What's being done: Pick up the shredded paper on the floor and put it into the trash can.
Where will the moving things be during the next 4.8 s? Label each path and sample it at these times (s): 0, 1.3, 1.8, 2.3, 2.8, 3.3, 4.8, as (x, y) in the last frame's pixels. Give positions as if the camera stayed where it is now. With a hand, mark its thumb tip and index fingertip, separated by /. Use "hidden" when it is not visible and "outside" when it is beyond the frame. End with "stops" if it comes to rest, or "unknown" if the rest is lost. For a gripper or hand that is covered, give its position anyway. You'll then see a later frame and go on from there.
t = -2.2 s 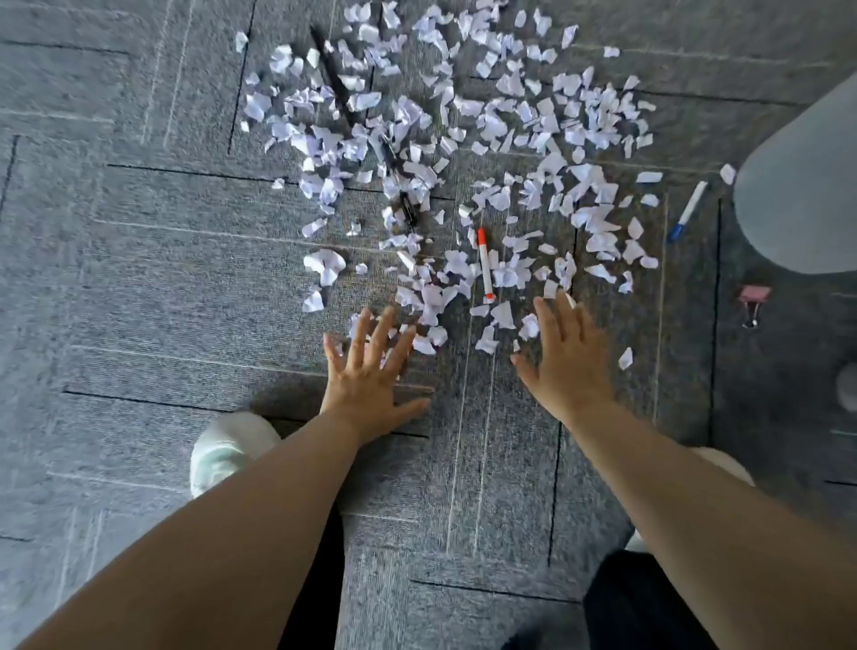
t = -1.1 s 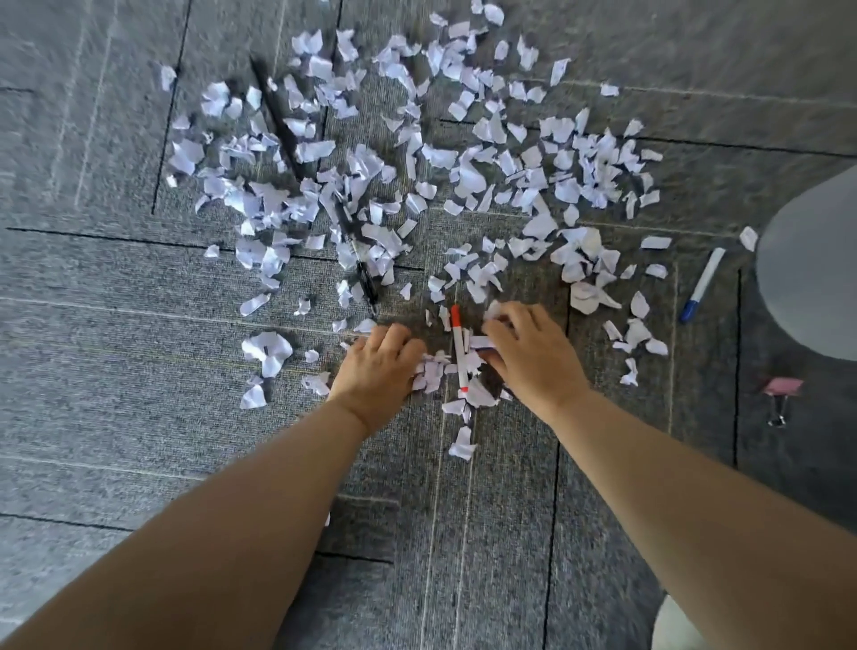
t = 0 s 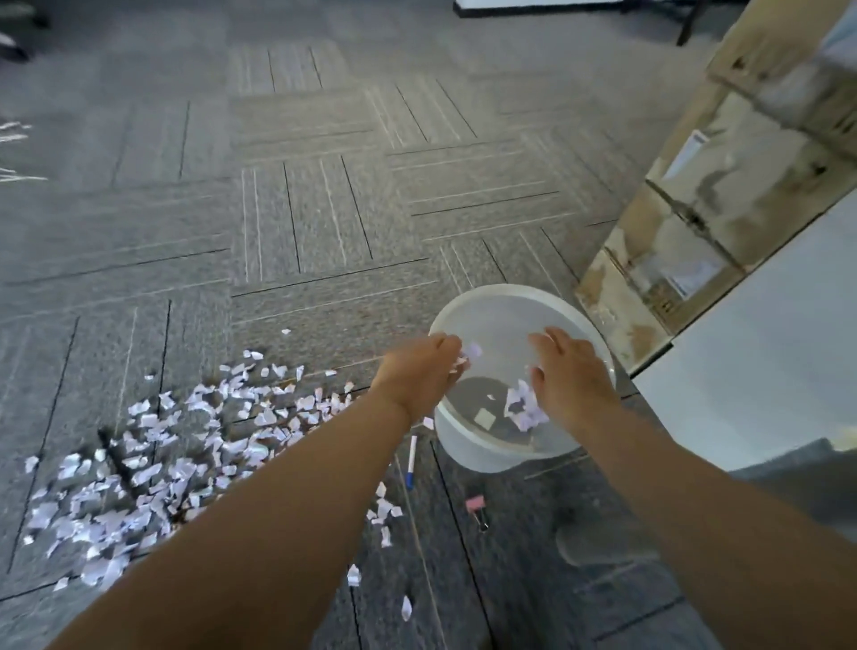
shredded white paper: (201, 462) (201, 462) (201, 462) (231, 489) (248, 464) (247, 446) (215, 490)
left hand: (468, 349)/(453, 342) outside/(152, 610) outside outside/(178, 605) (252, 576)/(233, 528) (256, 524)/(245, 463) outside
right hand: (533, 361)/(534, 330) (234, 628)/(233, 577) outside/(271, 626) (278, 622)/(297, 553) (278, 559)/(296, 489) (259, 517)/(273, 440) outside/(129, 623)

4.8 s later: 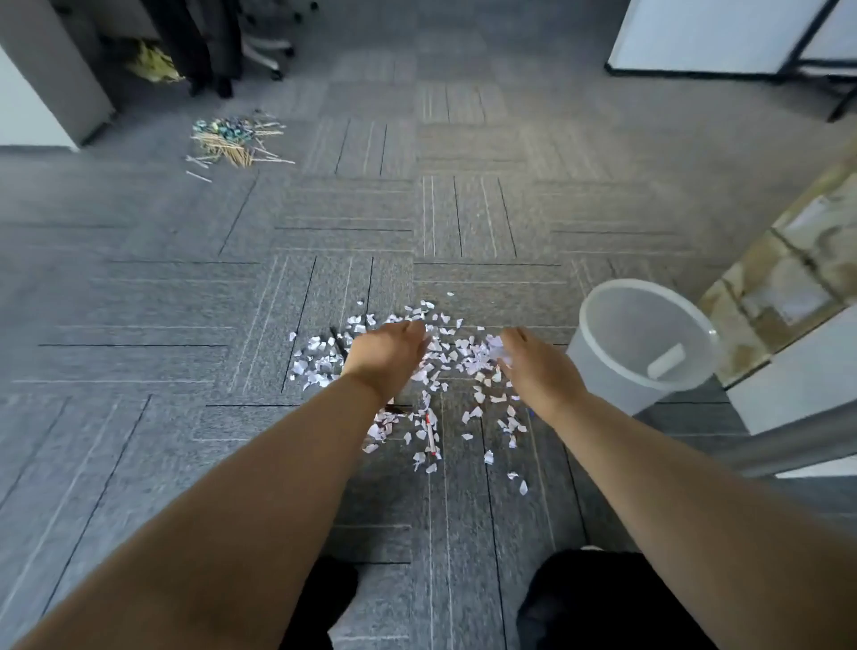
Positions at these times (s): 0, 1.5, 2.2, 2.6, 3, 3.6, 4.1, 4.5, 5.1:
shredded white paper: (422, 369) (400, 360) (400, 360) (400, 360) (400, 360) (400, 360) (401, 374) (400, 367) (398, 367)
left hand: (427, 329)/(414, 330) (652, 315)/(647, 303) (579, 327)/(580, 297) (479, 401)/(476, 355) (441, 468)/(437, 430) (449, 469)/(437, 431) (439, 441)/(428, 413) (443, 410)/(433, 378) (442, 370)/(439, 345)
right hand: (507, 353)/(506, 341) (665, 342)/(670, 315) (616, 345)/(613, 321) (525, 400)/(519, 366) (485, 455)/(482, 419) (498, 463)/(517, 437) (452, 441)/(456, 417) (472, 404)/(490, 379) (464, 360)/(475, 338)

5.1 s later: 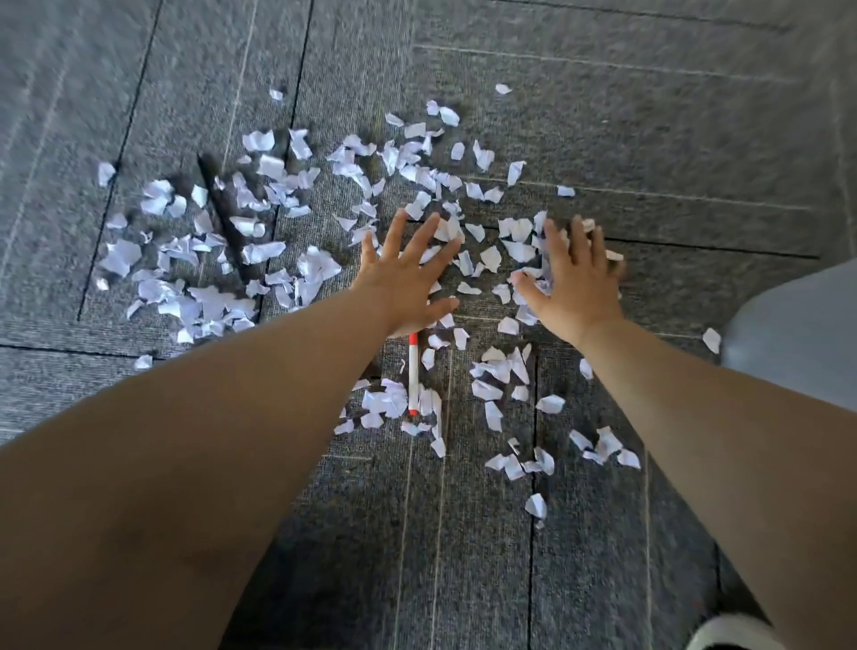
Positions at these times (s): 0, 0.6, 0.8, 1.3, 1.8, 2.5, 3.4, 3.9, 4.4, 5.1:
shredded white paper: (368, 261) (367, 273) (366, 284) (403, 300) (473, 300) outside (312, 258) (312, 258) (312, 258) (342, 290)
left hand: (458, 298)/(458, 232) (419, 308)/(405, 235) (442, 327)/(438, 255) (473, 337)/(471, 296) (547, 287)/(524, 282) outside outside unknown
right hand: (515, 272)/(548, 218) (443, 275)/(460, 210) (446, 290)/(438, 251) (494, 371)/(509, 347) (615, 364)/(641, 367) outside outside unknown

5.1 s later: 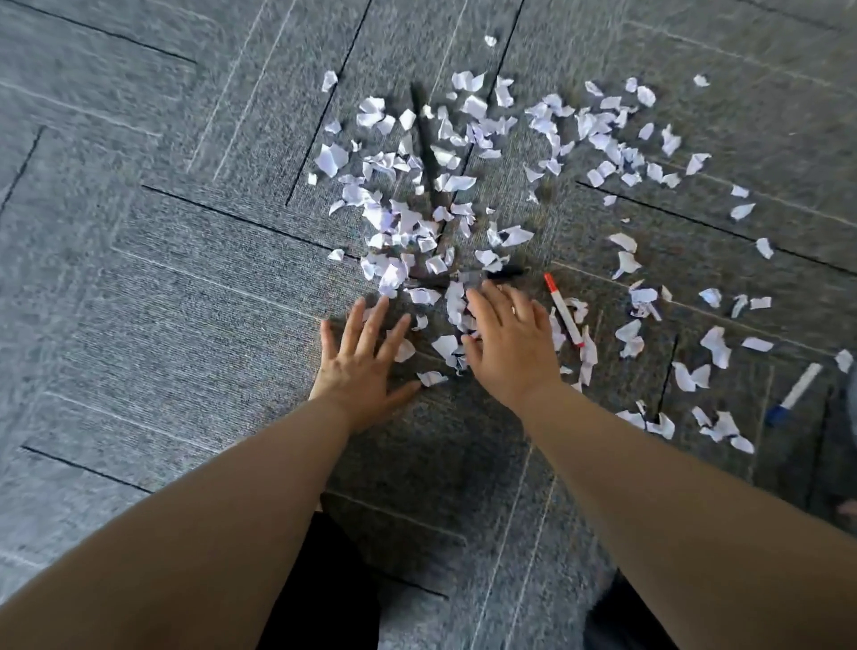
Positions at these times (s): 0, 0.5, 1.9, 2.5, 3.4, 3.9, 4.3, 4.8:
shredded white paper: (509, 235) (504, 236) (482, 259) outside (568, 177) stops
left hand: (422, 376)/(403, 307) (421, 337)/(399, 251) (406, 318)/(389, 314) outside outside outside (638, 276)/(644, 176) (471, 348)/(449, 258)
right hand: (466, 329)/(474, 284) (427, 377)/(483, 292) (463, 331)/(478, 327) outside outside outside (776, 290)/(792, 219) (598, 333)/(633, 284)

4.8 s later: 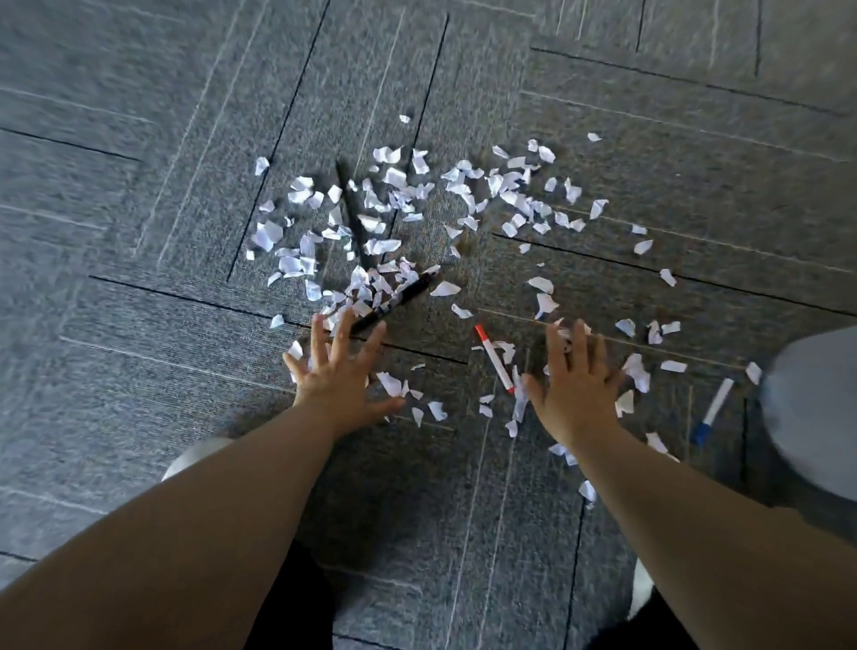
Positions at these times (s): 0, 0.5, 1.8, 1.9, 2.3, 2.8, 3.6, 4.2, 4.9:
black and clear pen: (391, 304) (391, 304) (424, 376) (431, 372) stops
shredded white paper: (449, 261) (419, 252) (420, 269) (426, 273) (622, 270) outside (496, 252) (496, 252) (490, 278)
left hand: (407, 400)/(379, 317) (377, 336)/(341, 259) (354, 348)/(342, 341) (357, 330)/(344, 328) (724, 249)/(653, 248) outside outside (611, 467)/(616, 379) (490, 429)/(489, 372)
right hand: (525, 371)/(552, 323) (444, 299)/(467, 254) (403, 323)/(418, 323) (423, 322)/(438, 322) (840, 284)/(833, 281) outside outside (731, 470)/(744, 399) (533, 428)/(565, 378)

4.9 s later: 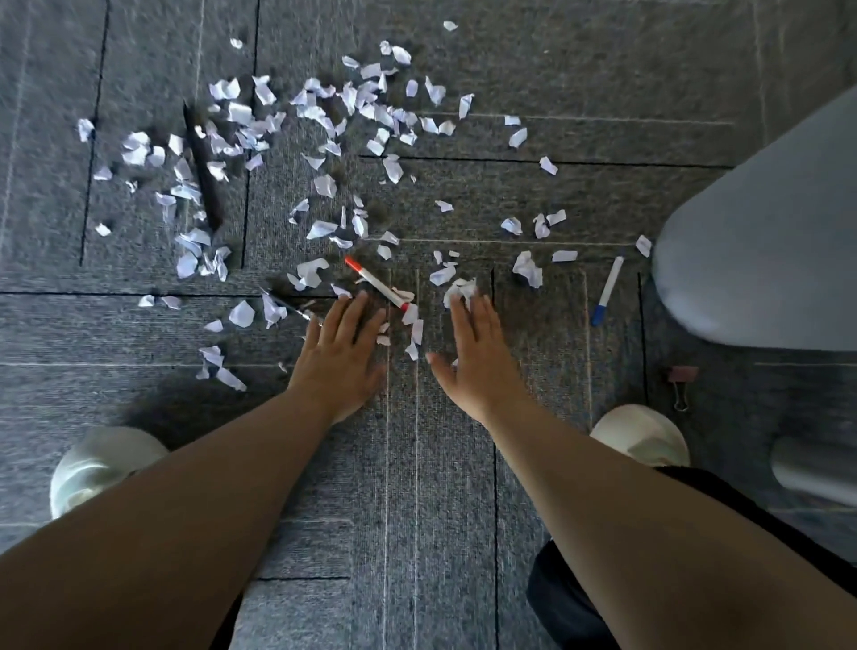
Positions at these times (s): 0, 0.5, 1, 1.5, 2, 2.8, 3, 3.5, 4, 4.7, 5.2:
white marker with red cap: (376, 283) (376, 283) (376, 283) (376, 283) (376, 283) (376, 283) (376, 283) (376, 283) (367, 267) (373, 266) (370, 261)
black and clear pen: (295, 308) (295, 308) (295, 308) (295, 308) (295, 308) (295, 308) (295, 308) (295, 308) (354, 307) (367, 305) (367, 305)
white marker with blue cap: (607, 291) (607, 291) (603, 298) (599, 305) (547, 311) stops
shredded white paper: (321, 194) (321, 177) (360, 173) (376, 170) (334, 171) (284, 205) (287, 210) (283, 210) (302, 206) (325, 221) (338, 222)
left hand: (388, 357)/(378, 301) (420, 285)/(420, 225) (461, 272)/(465, 218) (467, 271)/(475, 226) (388, 296)/(367, 247) (304, 364)/(256, 306) (320, 358)/(270, 300) (326, 366)/(246, 298) (355, 295)/(328, 230) (342, 269)/(326, 262) (330, 256)/(318, 269)
right hand: (429, 346)/(455, 290) (490, 240)/(532, 204) (578, 234)/(634, 212) (525, 255)/(554, 212) (448, 278)/(476, 227) (450, 329)/(497, 297) (441, 329)/(489, 293) (407, 382)/(466, 303) (376, 312)/(390, 224) (415, 306)/(411, 276) (419, 280)/(436, 267)

